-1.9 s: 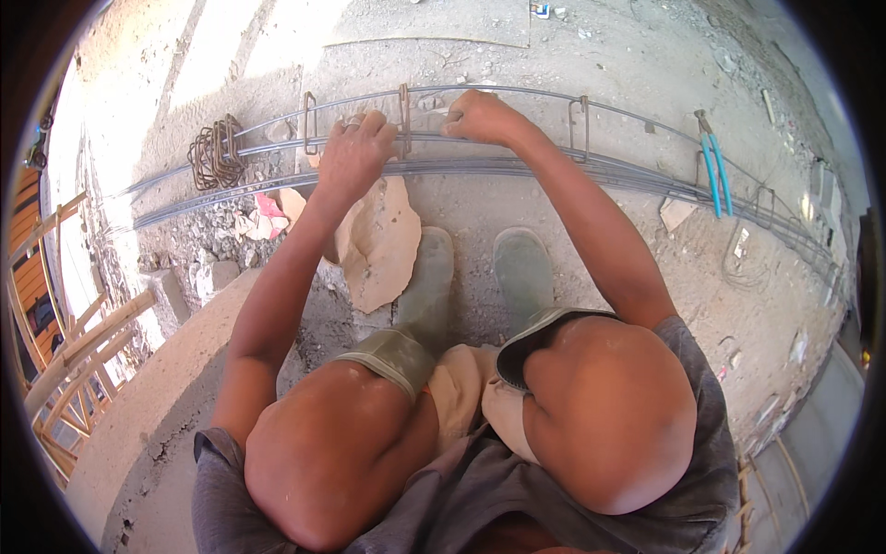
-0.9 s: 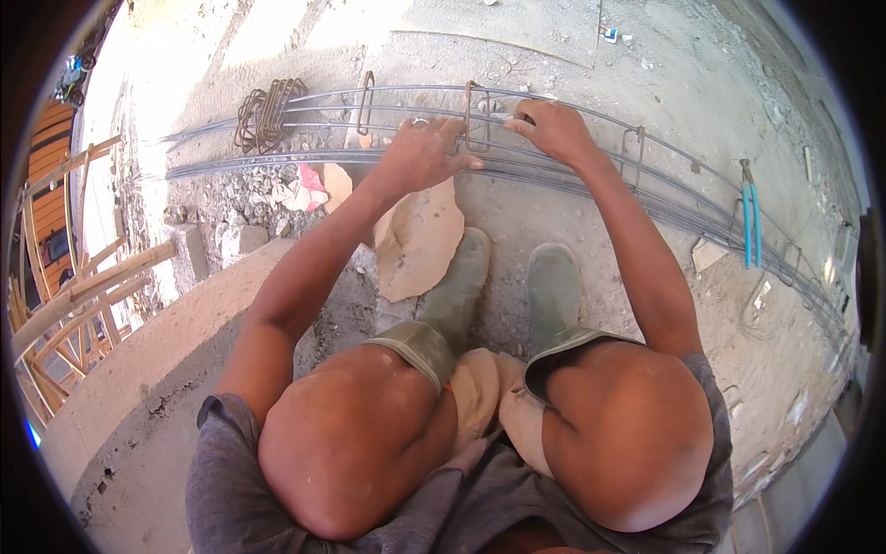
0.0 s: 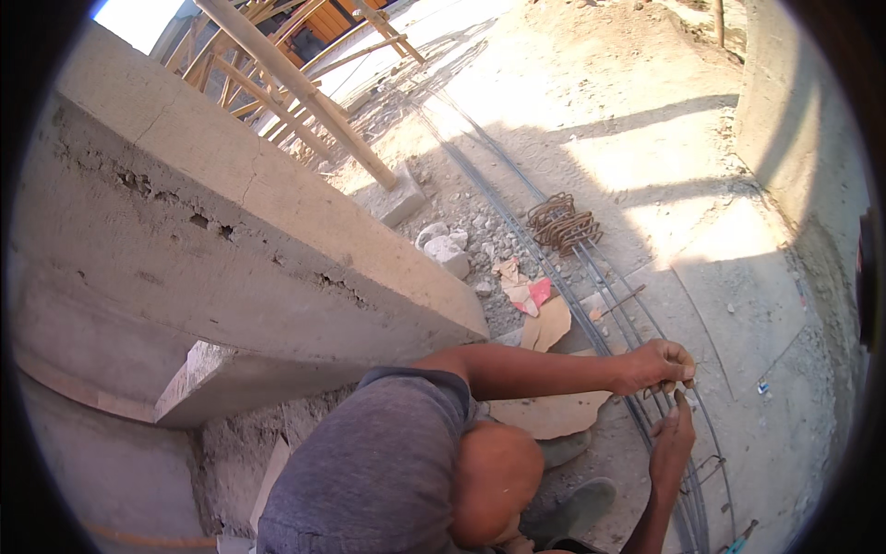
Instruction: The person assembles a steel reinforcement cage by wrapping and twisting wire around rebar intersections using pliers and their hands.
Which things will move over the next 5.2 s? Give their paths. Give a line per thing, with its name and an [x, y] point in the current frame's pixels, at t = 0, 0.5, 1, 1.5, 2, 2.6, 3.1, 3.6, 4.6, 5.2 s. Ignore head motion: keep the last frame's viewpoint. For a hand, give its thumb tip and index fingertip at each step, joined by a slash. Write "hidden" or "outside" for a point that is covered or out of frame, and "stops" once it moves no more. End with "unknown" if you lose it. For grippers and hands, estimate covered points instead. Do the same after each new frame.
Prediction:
rusty rectangular steel stirrup: [667, 392] [667, 392] [667, 392] [667, 392] [664, 368] [656, 357] stops
thin tie wire: [682, 384] [659, 378] [632, 382] [655, 376] [648, 397] [634, 388] [624, 385] [624, 381] [626, 367] [626, 373]
left hand: [693, 372]/[688, 380] [687, 351]/[681, 356] [661, 283]/[659, 284] [679, 353]/[670, 359] [641, 390]/[658, 377] [632, 367]/[647, 356] [633, 370]/[654, 363] [636, 364]/[652, 357] [638, 362]/[625, 348] [638, 361]/[632, 357]
right hand: [675, 409]/[676, 394] [653, 404]/[642, 394] [612, 449]/[606, 443] [646, 405]/[641, 393] [650, 421]/[652, 408] [635, 422]/[631, 409] [608, 423]/[605, 409] [601, 415]/[600, 401] [613, 385]/[611, 375] [619, 379]/[611, 376]

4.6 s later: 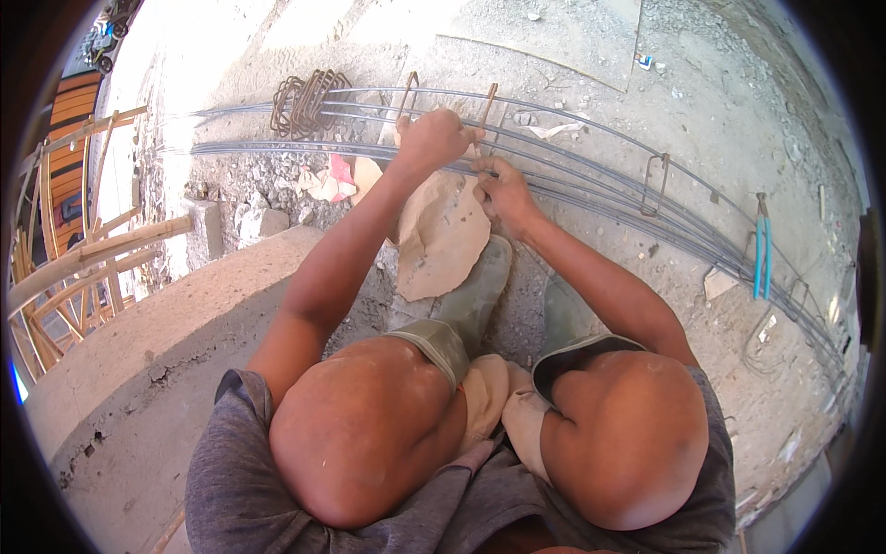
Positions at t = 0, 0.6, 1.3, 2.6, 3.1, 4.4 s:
thin tie wire: [476, 151] [482, 155] [489, 139] [490, 150] [484, 155] [476, 154]
left hand: [480, 136]/[458, 136] [481, 136]/[472, 138] [481, 147]/[481, 145] [482, 145]/[480, 140] [468, 162]/[483, 143] [468, 152]/[469, 124]
right hand: [481, 176]/[470, 171] [481, 166]/[473, 171] [503, 127]/[511, 112] [512, 187]/[507, 163] [490, 186]/[490, 180] [750, 256]/[771, 246]

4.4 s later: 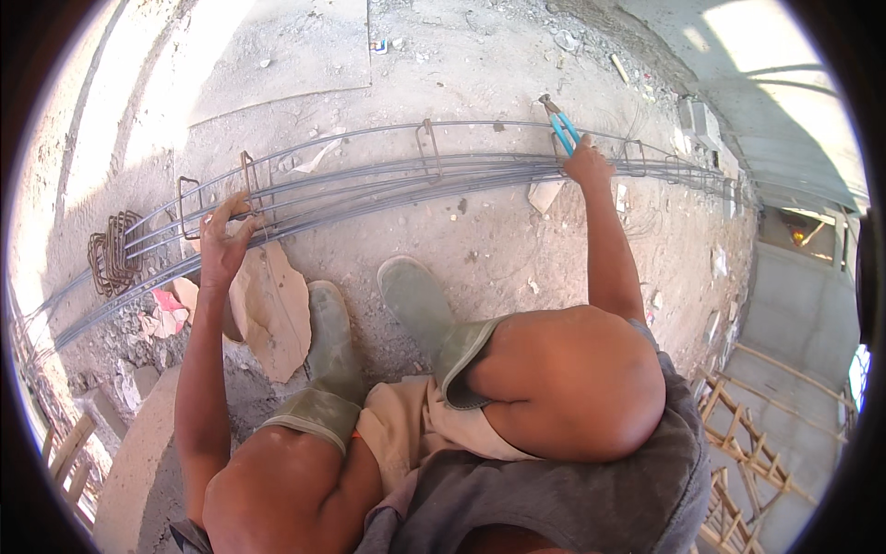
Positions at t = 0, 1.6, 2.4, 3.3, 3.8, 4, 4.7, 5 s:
blue-handled pliers: [562, 129] [286, 206] [275, 225] [292, 285] [333, 238] [346, 227] [323, 253] [334, 229]
thin tie wire: [259, 222] [259, 207] [256, 219] hidden hidden hidden [273, 209] [277, 197]
left hand: [251, 223]/[240, 198] [279, 207]/[258, 175] [281, 207]/[259, 176] [310, 260]/[313, 242] [349, 235]/[349, 231] [354, 220]/[354, 216] [346, 258]/[344, 255] [355, 230]/[351, 235]
right hand: [563, 150]/[580, 129] [365, 191]/[349, 180] [341, 212]/[337, 200] [307, 286]/[302, 294] [359, 249]/[363, 220] [369, 222]/[374, 204] [350, 288]/[356, 279] [369, 241]/[373, 224]

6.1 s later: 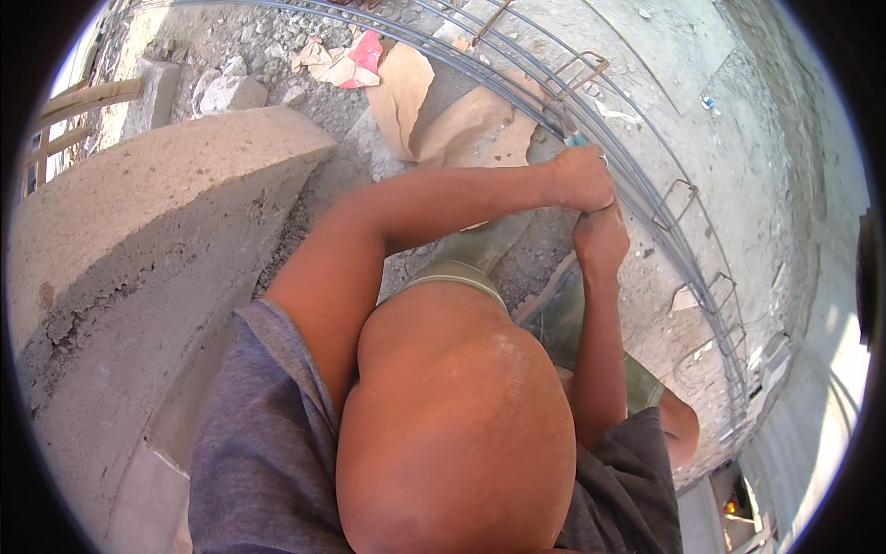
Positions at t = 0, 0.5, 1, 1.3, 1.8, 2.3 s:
blue-handled pliers: [584, 159] [557, 162] [565, 161] [566, 170] [552, 178] [539, 179]
left hand: [591, 197]/[586, 194] [558, 207]/[562, 203] [568, 204]/[574, 201] [564, 198]/[568, 197] [549, 187]/[571, 184] [541, 142]/[542, 134]
right hand: [591, 207]/[605, 193] [536, 222]/[527, 222] [537, 224]/[538, 221] [553, 215]/[572, 207] [531, 226]/[551, 214] [518, 237]/[537, 229]

